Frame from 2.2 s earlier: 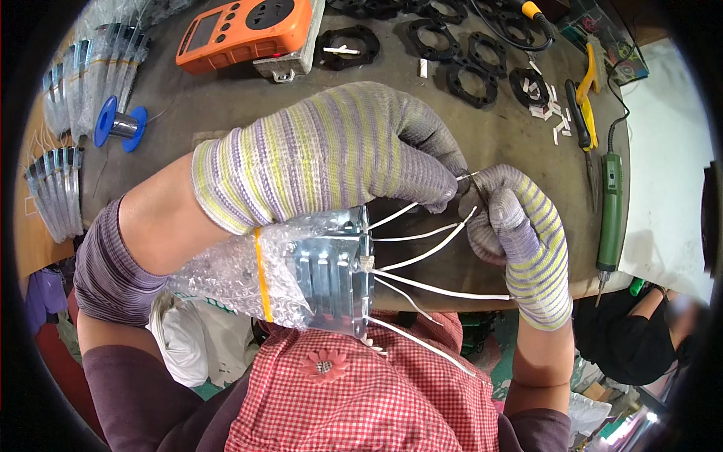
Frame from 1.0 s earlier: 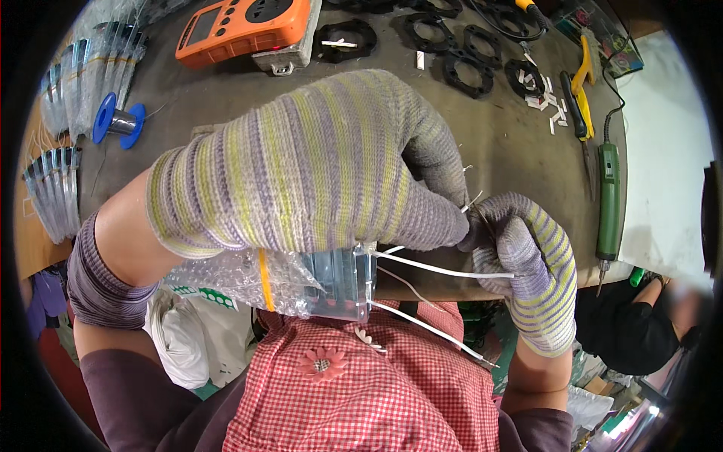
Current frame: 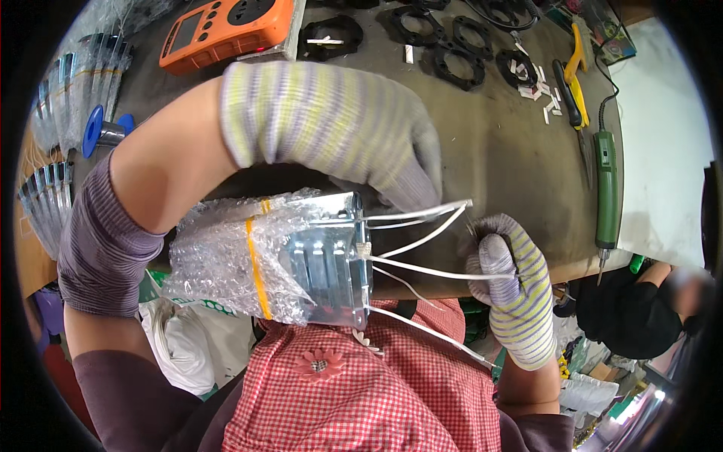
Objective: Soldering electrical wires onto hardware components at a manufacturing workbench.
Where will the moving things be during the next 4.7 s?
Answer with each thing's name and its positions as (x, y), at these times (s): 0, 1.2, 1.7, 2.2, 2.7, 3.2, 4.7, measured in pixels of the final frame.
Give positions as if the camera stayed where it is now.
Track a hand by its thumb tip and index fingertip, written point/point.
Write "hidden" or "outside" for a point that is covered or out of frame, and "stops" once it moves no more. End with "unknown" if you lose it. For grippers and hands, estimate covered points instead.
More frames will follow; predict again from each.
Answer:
small yellow-handled snips: (478, 246) (514, 238) (510, 276) (509, 273) (524, 313) (484, 311) (437, 294)
left hand: (424, 208)/(414, 189) (457, 171)/(444, 143) (489, 284)/(484, 255) (472, 274)/(469, 250) (423, 331)/(462, 306) (430, 311)/(466, 301) (407, 296)/(408, 282)
right hand: (484, 239)/(471, 236) (529, 226)/(502, 234) (530, 279)/(495, 255) (532, 277)/(491, 262) (552, 311)/(508, 289) (507, 309)/(463, 294) (442, 303)/(426, 290)

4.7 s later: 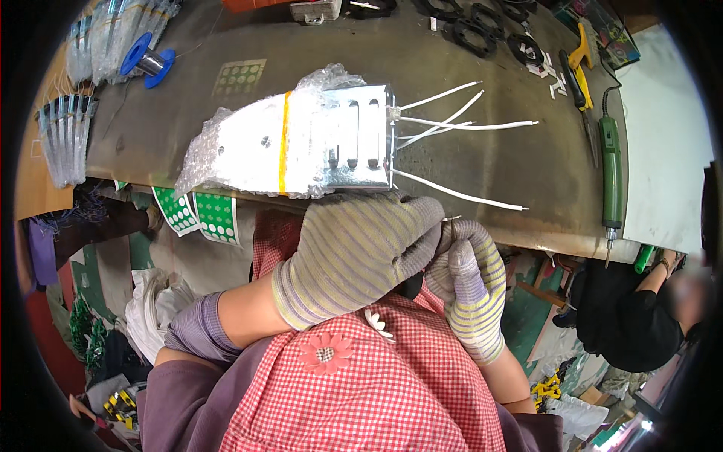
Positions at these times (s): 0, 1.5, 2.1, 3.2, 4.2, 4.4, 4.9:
bubble-wrapped bundle of metal parts with white wires: (299, 141) (321, 49) (306, 19) stops
bubble-wrapped bundle of metal parts with white wires: (66, 138) (66, 138) (66, 138) (71, 117) (322, 154) (292, 137) (292, 137)
small yellow-handled snips: (452, 237) (345, 165) (413, 154) (548, 188) (527, 218) (535, 195) (555, 187)
left hand: (421, 236)/(423, 221) (283, 101)/(291, 8) (118, 50)/(87, 53) (88, 155)/(65, 130) (420, 188)/(460, 87) (452, 187)/(465, 139) (470, 166)/(468, 133)
right hand: (458, 243)/(439, 235) (337, 173)/(337, 154) (405, 151)/(397, 136) (556, 164)/(552, 150) (450, 233)/(491, 182) (493, 176)/(505, 158) (490, 165)/(507, 142)

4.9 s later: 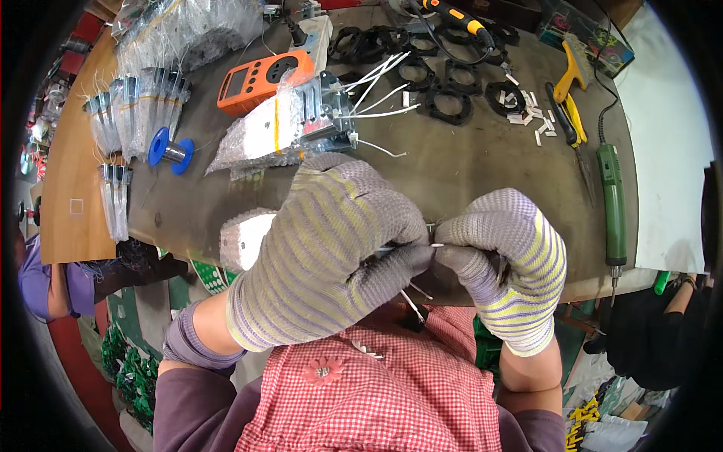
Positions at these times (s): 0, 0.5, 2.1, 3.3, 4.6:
small yellow-handled snips: (499, 269) hidden hidden hidden (466, 226)
left hand: (413, 260)/(405, 237) (400, 246)/(403, 230) (311, 174)/(329, 114) (403, 194)/(403, 186) (415, 233)/(405, 213)
right hand: (432, 258)/(450, 233) (450, 251)/(448, 227) (439, 283)/(441, 273) (455, 202)/(455, 202) (433, 235)/(445, 212)

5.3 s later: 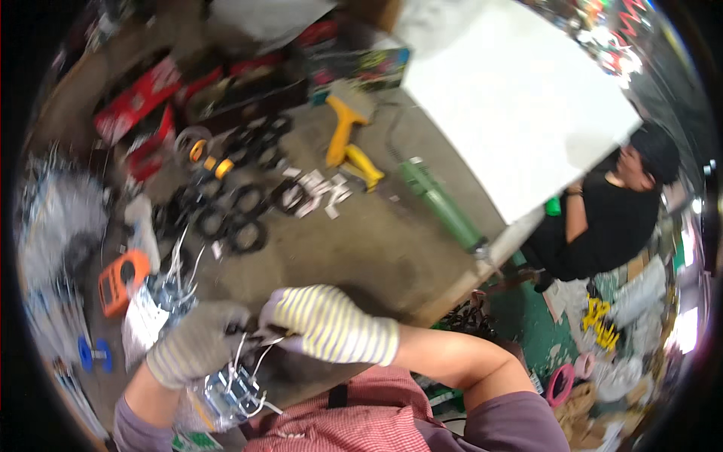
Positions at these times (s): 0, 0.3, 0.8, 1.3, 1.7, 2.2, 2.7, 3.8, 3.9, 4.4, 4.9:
small yellow-handled snips: hidden hidden hidden (314, 338) (321, 365) (334, 401) (347, 390) (322, 398) (319, 394) (324, 395) (316, 368)
left hand: (256, 346)/(251, 339) (255, 342)/(260, 345) (202, 343)/(220, 323) (259, 368)/(259, 351) (264, 366)/(257, 350) (186, 366)/(195, 346) (305, 412)/(295, 390) (292, 400)/(283, 392) (296, 403)/(286, 392) (303, 411)/(290, 395) (258, 389)/(247, 381)
right hand: (278, 341)/(270, 323) (274, 347)/(272, 336) (306, 332)/(309, 322) (288, 359)/(291, 348) (289, 351)/(280, 347) (304, 423)/(303, 400) (318, 389)/(313, 382) (319, 400)/(308, 395) (322, 399)/(311, 394) (326, 396)/(315, 389) (304, 354)/(298, 361)

